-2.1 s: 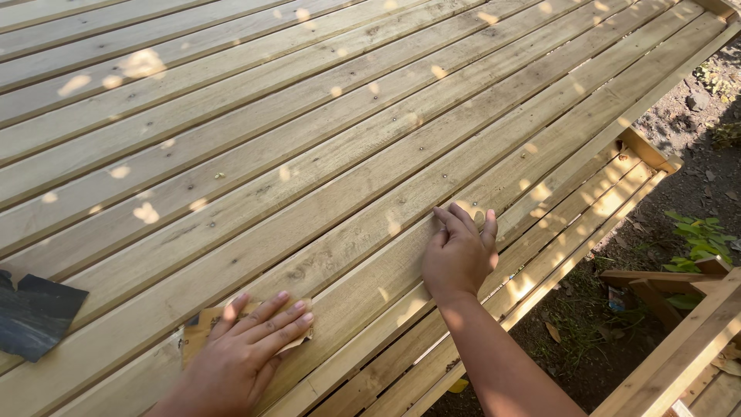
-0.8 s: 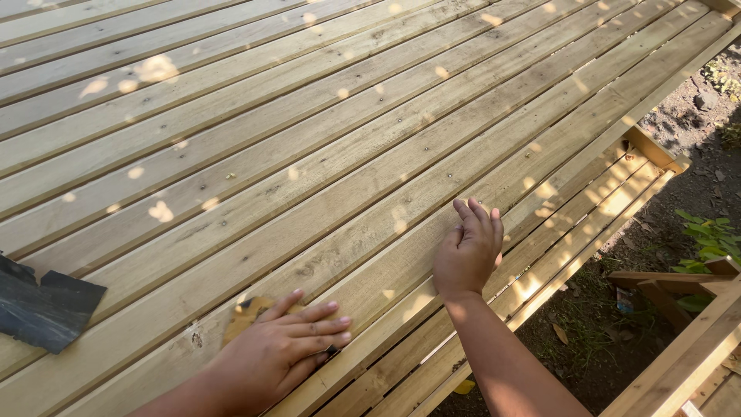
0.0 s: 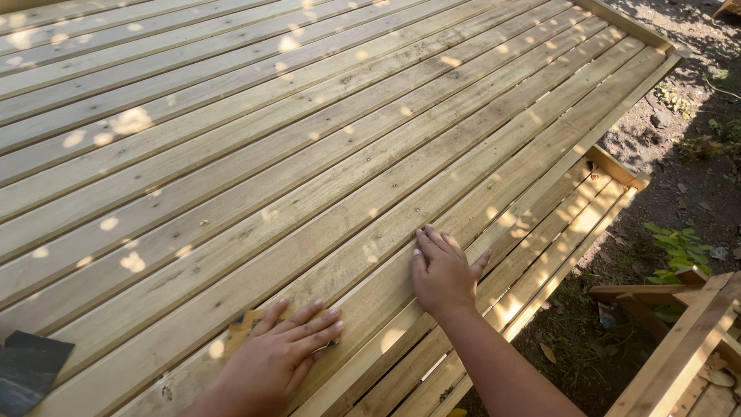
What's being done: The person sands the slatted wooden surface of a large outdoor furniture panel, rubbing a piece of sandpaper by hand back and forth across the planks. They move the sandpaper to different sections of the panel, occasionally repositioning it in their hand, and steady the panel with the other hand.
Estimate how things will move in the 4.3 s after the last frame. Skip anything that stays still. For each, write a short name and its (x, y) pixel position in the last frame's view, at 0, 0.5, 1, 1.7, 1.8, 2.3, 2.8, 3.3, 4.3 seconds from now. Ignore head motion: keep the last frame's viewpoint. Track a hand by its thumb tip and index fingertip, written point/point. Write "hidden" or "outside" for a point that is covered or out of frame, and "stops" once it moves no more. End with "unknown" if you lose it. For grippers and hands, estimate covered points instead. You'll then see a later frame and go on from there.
tan-backed sandpaper sheet: (269, 332) (385, 255) (394, 232) (270, 273) (275, 244) (276, 271) (295, 224) (286, 243) (209, 337)
left hand: (316, 354)/(339, 325) (434, 258)/(439, 244) (440, 234)/(446, 224) (220, 283)/(221, 259) (207, 288)/(216, 267) (148, 353)/(82, 355) (145, 352)/(79, 352) stops
right hand: (419, 252)/(421, 231) (431, 181)/(419, 164) (438, 160)/(413, 160) (299, 276)/(268, 235) (303, 243)/(272, 206) (300, 308)/(259, 298) (317, 239)/(283, 223) (318, 254)/(291, 259) (256, 357)/(220, 371)

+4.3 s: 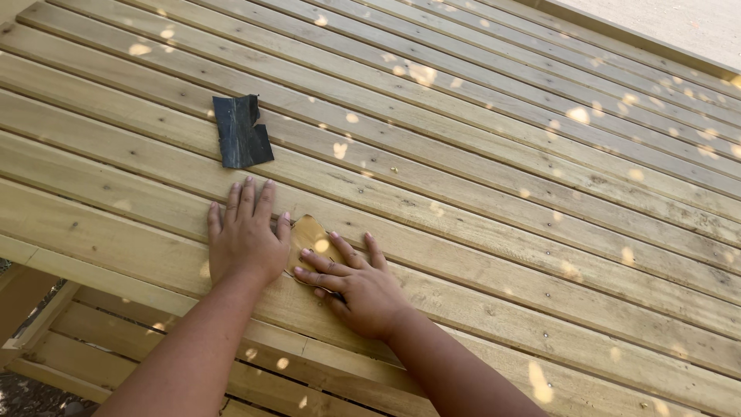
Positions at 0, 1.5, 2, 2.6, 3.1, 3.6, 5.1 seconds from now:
tan-backed sandpaper sheet: (317, 250) (503, 254) (531, 273) (550, 282) (545, 289) (501, 279) (402, 247)
left hand: (286, 216)/(266, 180) (281, 217)/(264, 182) (279, 220)/(261, 183) (279, 218)/(262, 182) (308, 224)/(301, 188) (310, 223)/(303, 188) (299, 227)/(303, 198)
right hand: (323, 296)/(299, 277) (493, 278)/(490, 246) (510, 296)/(507, 265) (524, 301)/(535, 270) (550, 321)/(547, 299) (504, 304)/(503, 297) (417, 279)/(415, 269)

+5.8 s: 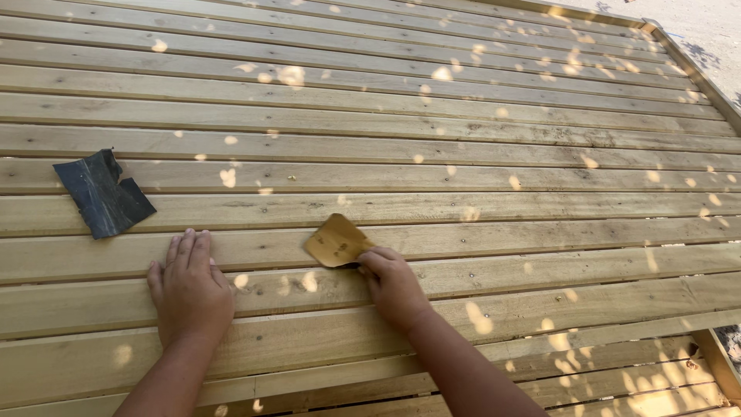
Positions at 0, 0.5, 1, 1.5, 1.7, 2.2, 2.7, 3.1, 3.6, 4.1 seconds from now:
tan-backed sandpaper sheet: (339, 244) (378, 253) (362, 259) (398, 250) (489, 239) (488, 239) (483, 237) (431, 244) (315, 280) (263, 290)
left hand: (211, 262)/(205, 234) (212, 262)/(204, 233) (213, 261)/(204, 231) (211, 262)/(202, 232) (212, 262)/(204, 232) (214, 260)/(206, 231) (214, 260)/(205, 230) (214, 261)/(206, 231) (244, 271)/(244, 228) (275, 329)/(304, 308)
right hand: (361, 270)/(357, 265) (394, 287)/(394, 280) (373, 290)/(380, 291) (403, 279)/(409, 284) (476, 256)/(481, 268) (479, 253)/(484, 265) (468, 253)/(470, 267) (425, 271)/(428, 282) (332, 315)/(332, 309) (465, 287)/(467, 284)

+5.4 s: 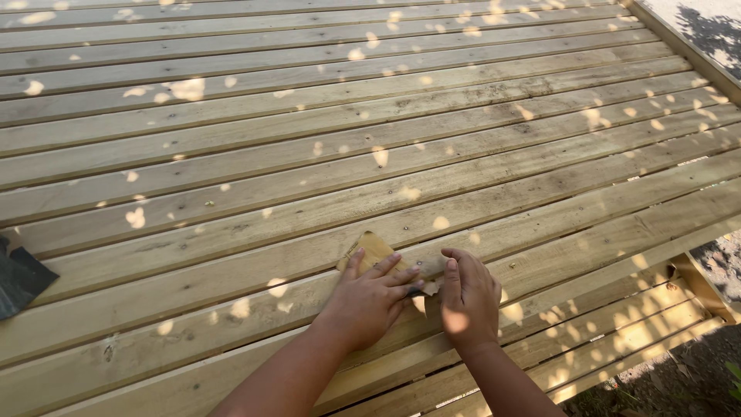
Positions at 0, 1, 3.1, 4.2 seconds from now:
tan-backed sandpaper sheet: (384, 266) (228, 347) (309, 275) (296, 254)
left hand: (404, 304)/(416, 285) (242, 384)/(269, 362) (347, 298)/(359, 278) (326, 278)/(337, 263)
right hand: (452, 263)/(445, 252) (458, 247)/(431, 244) (424, 204)/(416, 195) (427, 203)/(422, 192)

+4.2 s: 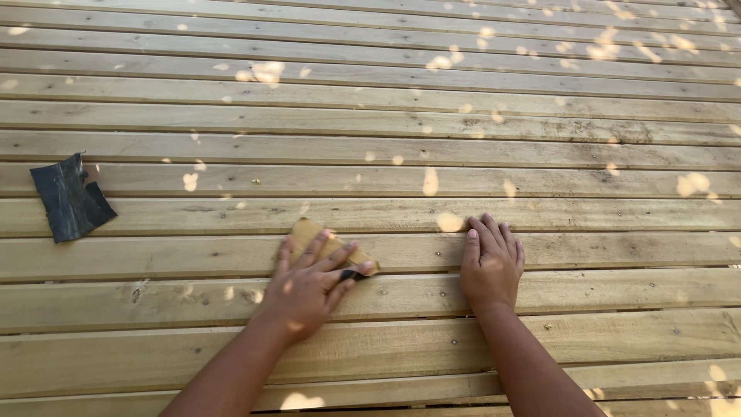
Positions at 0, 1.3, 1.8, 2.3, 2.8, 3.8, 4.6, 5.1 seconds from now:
tan-backed sandpaper sheet: (326, 250) (403, 230) (369, 246) (373, 266) (384, 272) (296, 241) (230, 222) (373, 211)
left hand: (348, 282)/(364, 270) (437, 264)/(451, 244) (399, 280)/(417, 260) (404, 303)/(424, 284) (416, 312)/(438, 291) (330, 270)/(341, 248) (270, 231)/(280, 216) (408, 237)/(417, 218)

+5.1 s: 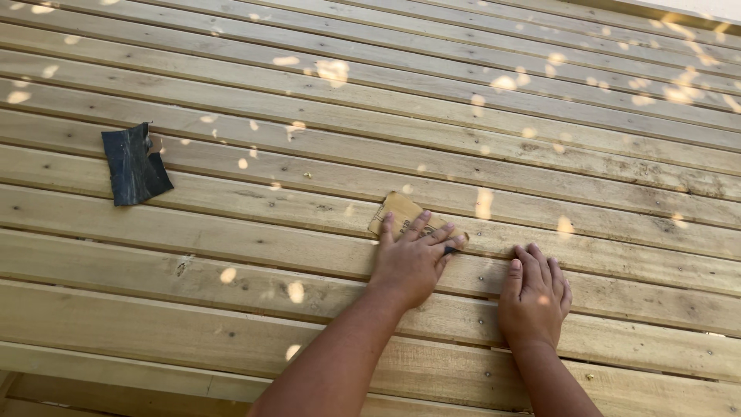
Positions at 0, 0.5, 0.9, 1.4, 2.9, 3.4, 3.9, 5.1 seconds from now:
tan-backed sandpaper sheet: (415, 224) (357, 231) (205, 193) (417, 185) (352, 189) (418, 213) (326, 203) (341, 297)
left hand: (448, 256)/(458, 238) (389, 265)/(400, 245) (253, 191)/(255, 170) (444, 212)/(455, 196) (369, 226)/(389, 210) (439, 253)/(452, 240) (363, 229)/(375, 201) (358, 353)/(368, 321)
right hand: (515, 263)/(517, 248) (501, 263)/(520, 252) (493, 249)/(523, 231) (495, 255)/(521, 234) (476, 243)/(503, 219) (482, 243)/(506, 220) (482, 242)/(507, 219) (393, 365)/(404, 332)

